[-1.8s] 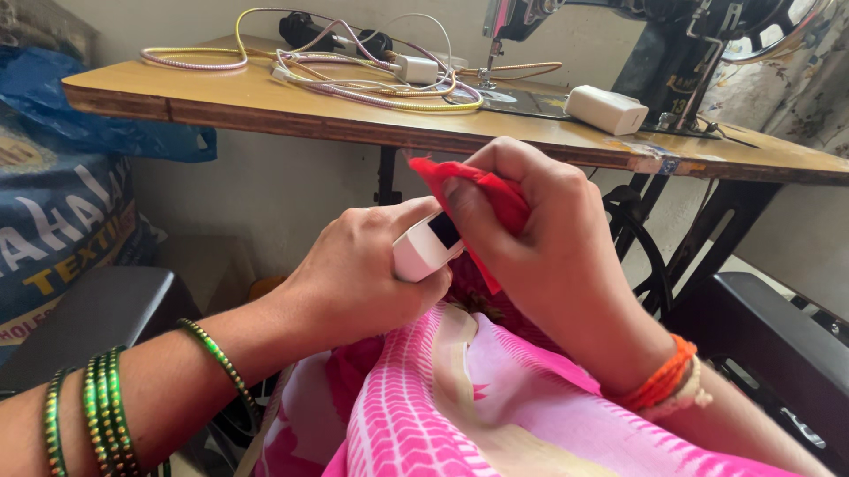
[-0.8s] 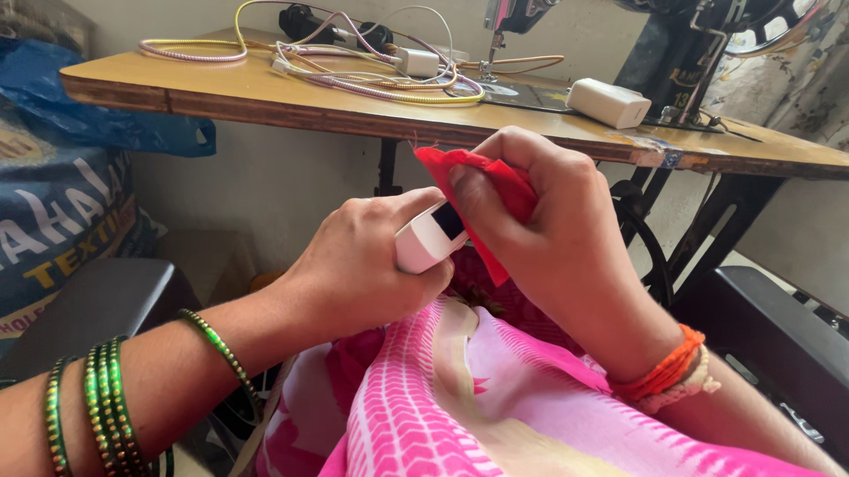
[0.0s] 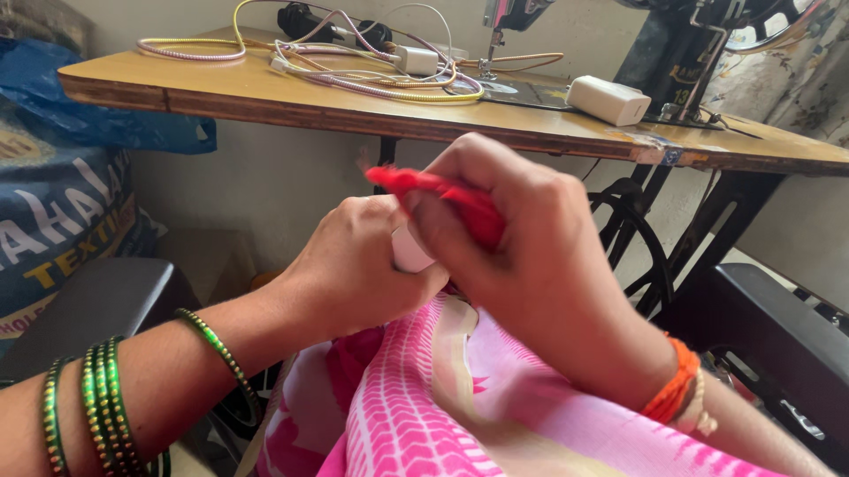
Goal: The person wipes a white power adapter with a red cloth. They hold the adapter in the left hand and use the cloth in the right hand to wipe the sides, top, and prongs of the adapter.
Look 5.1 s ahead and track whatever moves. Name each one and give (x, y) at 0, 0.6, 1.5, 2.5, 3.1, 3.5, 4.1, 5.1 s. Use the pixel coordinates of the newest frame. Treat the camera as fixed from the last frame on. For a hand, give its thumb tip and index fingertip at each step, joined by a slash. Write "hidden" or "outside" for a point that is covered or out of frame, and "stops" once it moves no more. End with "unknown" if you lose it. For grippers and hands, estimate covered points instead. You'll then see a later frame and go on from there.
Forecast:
white power adapter: (413, 248) (412, 246) (419, 240) (424, 239) (421, 241) (430, 233) (426, 234) (422, 239)
red cloth: (455, 203) (454, 207) (467, 188) (482, 186) (470, 190) (491, 181) (488, 182) (480, 184)
left hand: (446, 261)/(435, 250) (443, 259)/(428, 252) (441, 255)/(438, 227) (443, 261)/(439, 221) (443, 258)/(436, 226) (444, 262)/(445, 213) (446, 256)/(444, 197) (440, 262)/(439, 222)
right hand: (422, 208)/(436, 196) (418, 213)/(432, 206) (434, 188)/(435, 176) (447, 180)/(455, 178) (437, 192)/(438, 179) (459, 171)/(463, 172) (452, 172)/(460, 176) (441, 176)/(449, 181)

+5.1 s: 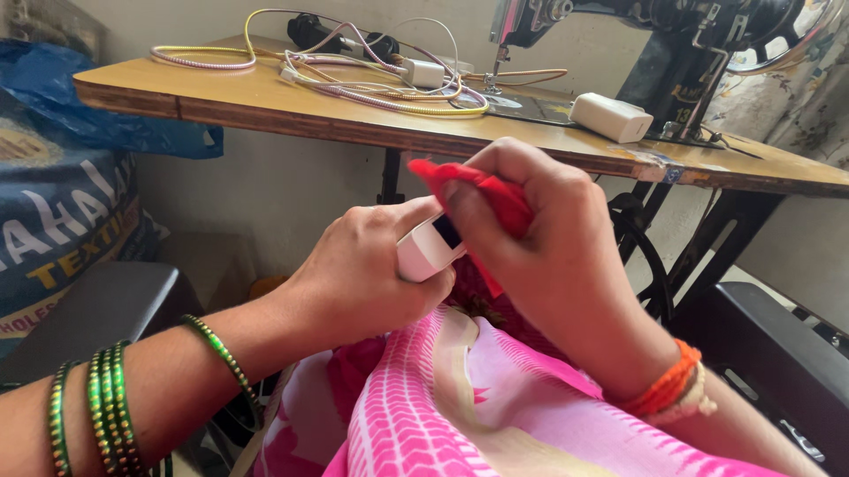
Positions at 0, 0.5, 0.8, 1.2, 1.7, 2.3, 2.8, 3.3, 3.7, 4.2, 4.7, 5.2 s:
white power adapter: (428, 248) (430, 244) (416, 253) (414, 257) (411, 260) (413, 256) (417, 258) (408, 266) (423, 250) stops
red cloth: (488, 196) (495, 196) (461, 209) (457, 215) (451, 222) (454, 215) (463, 214) (444, 225) (472, 202) (481, 201) stops
left hand: (447, 271)/(446, 232) (443, 271)/(446, 228) (446, 268)/(439, 248) (447, 266)/(435, 255) (431, 273)/(414, 274) (439, 272)/(427, 264) (444, 274)/(432, 255) (422, 274)/(410, 274) (444, 270)/(438, 239) stops
right hand: (450, 187)/(457, 193) (463, 186)/(467, 184) (423, 214)/(431, 202) (424, 222)/(437, 218) (419, 231)/(430, 224) (421, 225)/(427, 219) (438, 221)/(439, 211) (419, 234)/(423, 223) (437, 203)/(441, 191) (445, 193)/(447, 188) stops

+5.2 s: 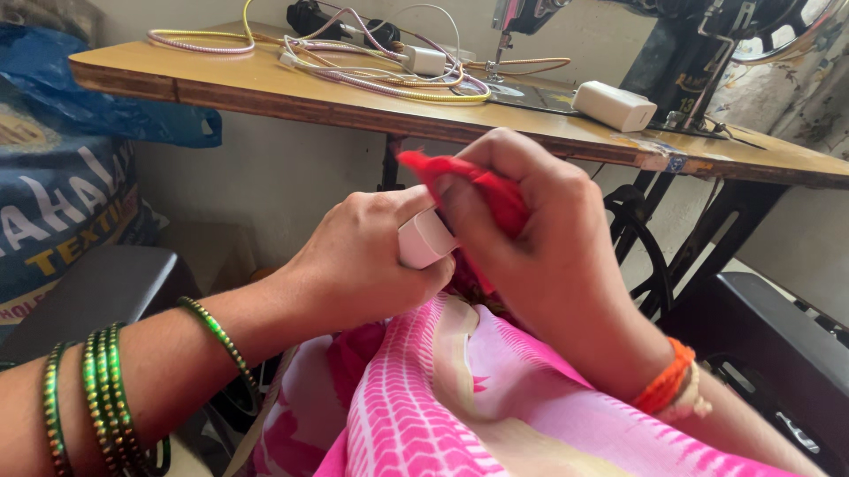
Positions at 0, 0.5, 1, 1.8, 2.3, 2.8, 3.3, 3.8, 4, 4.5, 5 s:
white power adapter: (426, 238) (429, 238) (427, 240) (433, 231) (431, 232) (404, 230) (414, 228) (419, 226) (421, 225) (417, 230) (411, 236)
red cloth: (482, 187) (491, 186) (488, 187) (498, 181) (499, 180) (453, 200) (468, 190) (472, 187) (480, 183) (467, 189) (454, 200)
left hand: (444, 259)/(433, 229) (444, 262)/(445, 209) (442, 262)/(444, 214) (441, 260)/(444, 222) (439, 260)/(446, 220) (436, 242)/(428, 216) (440, 248)/(435, 208) (438, 246)/(435, 210) (438, 246)/(441, 195) (441, 250)/(435, 210) (433, 254)/(421, 237)
right hand: (445, 183)/(451, 178) (459, 177)/(463, 180) (454, 179)/(458, 176) (463, 171)/(469, 175) (471, 172)/(471, 185) (423, 204)/(430, 196) (425, 183)/(436, 178) (431, 177)/(438, 173) (443, 175)/(447, 181) (430, 181)/(437, 179) (419, 201)/(427, 193)

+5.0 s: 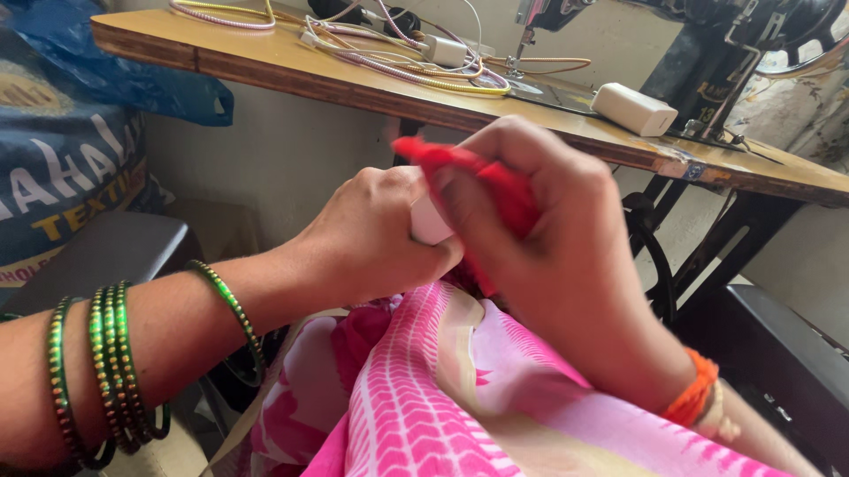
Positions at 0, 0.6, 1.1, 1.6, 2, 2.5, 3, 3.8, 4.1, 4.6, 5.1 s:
white power adapter: (430, 220) (430, 222) (429, 226) (441, 214) (436, 221) (439, 220) (442, 220) (427, 235) (451, 218) (448, 220) (456, 219)
red cloth: (484, 182) (484, 181) (481, 188) (503, 172) (494, 181) (500, 178) (506, 175) (474, 195) (523, 168) (516, 170) (532, 169)
left hand: (452, 240)/(440, 223) (449, 240)/(439, 226) (449, 243)/(436, 234) (463, 232)/(458, 196) (462, 243)/(454, 209) (464, 241)/(459, 205) (459, 242)/(453, 206) (449, 249)/(439, 243) (459, 248)/(463, 211) (463, 249)/(468, 197) (464, 251)/(469, 209)
right hand: (449, 180)/(456, 173) (444, 177)/(451, 172) (446, 185)/(449, 184) (466, 167)/(471, 168) (463, 183)/(470, 175) (463, 173)/(468, 173) (472, 169)/(474, 169) (445, 201)/(455, 196) (488, 154)/(489, 161) (481, 158)/(483, 165) (501, 159)/(497, 168)

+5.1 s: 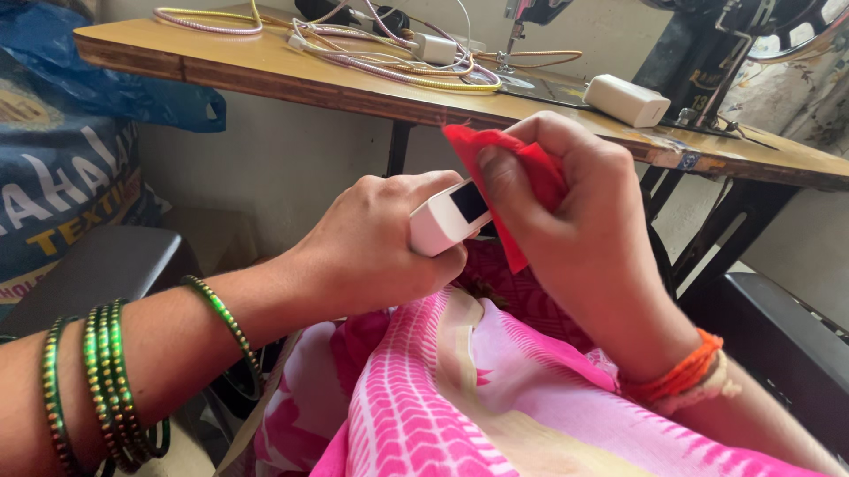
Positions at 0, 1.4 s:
red cloth: (520, 166) (495, 174)
right hand: (488, 156)/(486, 165) (457, 163)/(464, 160)

